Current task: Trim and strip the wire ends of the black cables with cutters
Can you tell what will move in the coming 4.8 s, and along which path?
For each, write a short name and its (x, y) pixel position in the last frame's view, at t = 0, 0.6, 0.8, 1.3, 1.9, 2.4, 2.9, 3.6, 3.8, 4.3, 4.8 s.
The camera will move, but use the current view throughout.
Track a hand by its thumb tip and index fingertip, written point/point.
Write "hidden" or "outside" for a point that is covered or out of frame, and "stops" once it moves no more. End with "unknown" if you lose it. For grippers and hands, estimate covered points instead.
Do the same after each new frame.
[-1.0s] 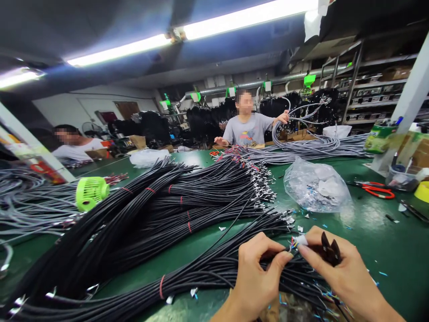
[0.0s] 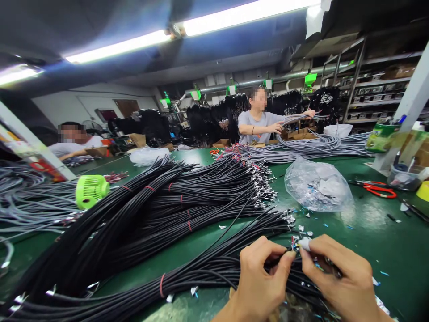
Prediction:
small black snips: (328, 266) (337, 269) (330, 272) (317, 277) (326, 251) (332, 258) (331, 265) (333, 268) (334, 270) (331, 272) (333, 274)
black cable with coloured wire ends: (285, 253) (283, 249) (286, 251) (286, 257) (283, 250) (285, 252) (289, 255) (292, 259) (289, 255) stops
left hand: (288, 252)/(290, 262) (287, 250)/(288, 260) (289, 253)/(290, 264) (290, 259)/(294, 262) (287, 246)/(291, 267) (289, 245)/(284, 275) (291, 248)/(287, 278) (295, 253)/(287, 282) (287, 246)/(280, 272) (291, 249)/(283, 279) (291, 249)/(284, 278)
right hand: (305, 252)/(305, 255) (308, 251)/(308, 251) (307, 254)/(304, 251) (317, 263)/(300, 258) (301, 246)/(299, 247) (306, 250)/(301, 251) (298, 259)/(292, 238) (305, 259)/(300, 240) (307, 261)/(301, 241) (302, 267)/(301, 238) (305, 261)/(296, 238)

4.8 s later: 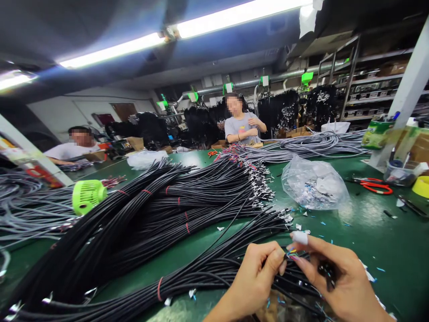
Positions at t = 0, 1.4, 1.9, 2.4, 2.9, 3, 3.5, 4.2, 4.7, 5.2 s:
left hand: (285, 248)/(279, 278) (287, 253)/(289, 276) (288, 255)/(291, 271) (288, 255)/(288, 271) (286, 251)/(287, 274) (285, 249)/(286, 272) (284, 251)/(286, 275) (289, 254)/(285, 281) (289, 252)/(287, 276) (290, 250)/(286, 272)
right hand: (300, 260)/(291, 237) (301, 259)/(295, 245) (301, 254)/(293, 234) (301, 259)/(296, 246) (300, 257)/(293, 243) (301, 258)/(294, 243) (296, 256)/(292, 238) (300, 260)/(290, 236) (300, 259)/(293, 241) (297, 256)/(291, 235)

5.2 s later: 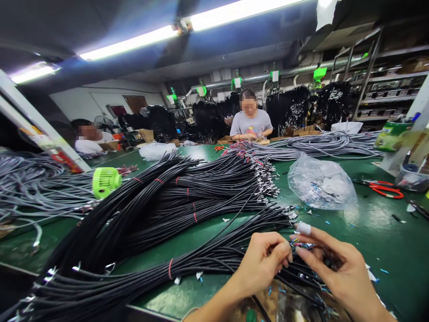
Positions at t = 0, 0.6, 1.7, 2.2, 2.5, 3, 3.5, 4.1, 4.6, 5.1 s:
small black snips: (330, 259) (334, 261) (331, 260) (331, 260) (330, 260) (330, 259) (332, 248) (331, 255) (332, 259) (336, 277)
right hand: (301, 249)/(296, 230) (304, 250)/(302, 229) (303, 250)/(298, 238) (303, 251)/(299, 240) (303, 253)/(297, 241) (304, 252)/(298, 241) (302, 243)/(295, 233) (301, 247)/(296, 238) (302, 250)/(297, 236) (310, 254)/(306, 244)

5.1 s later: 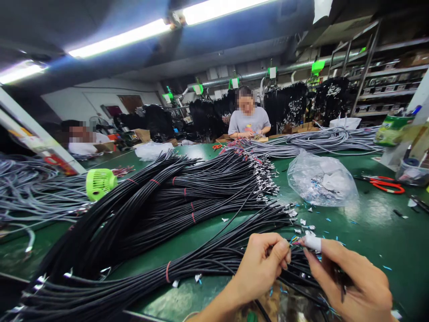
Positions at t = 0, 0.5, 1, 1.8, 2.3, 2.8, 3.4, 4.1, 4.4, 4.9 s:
small black snips: (340, 279) (338, 267) (336, 271) (335, 292) (336, 285) (331, 254) (335, 259) (330, 260) (337, 275) (343, 296)
black cable with coloured wire ends: (288, 245) (289, 249) (289, 253) (286, 245) (288, 247) (289, 254) (289, 247) (296, 255) (298, 256) (296, 264)
left hand: (293, 238)/(287, 266) (292, 243)/(286, 269) (296, 248)/(286, 274) (292, 240)/(284, 265) (292, 240)/(284, 270) (297, 253)/(295, 259) (291, 243)/(294, 266) (293, 259)/(309, 250) (288, 261)/(308, 277) (284, 268)/(292, 297)
right hand: (313, 254)/(308, 245) (310, 252)/(304, 242) (310, 253)/(303, 244) (311, 264)/(300, 248) (313, 261)/(302, 250) (300, 246)/(296, 234) (302, 253)/(294, 235) (304, 251)/(301, 233) (312, 253)/(307, 239) (316, 268)/(304, 252)

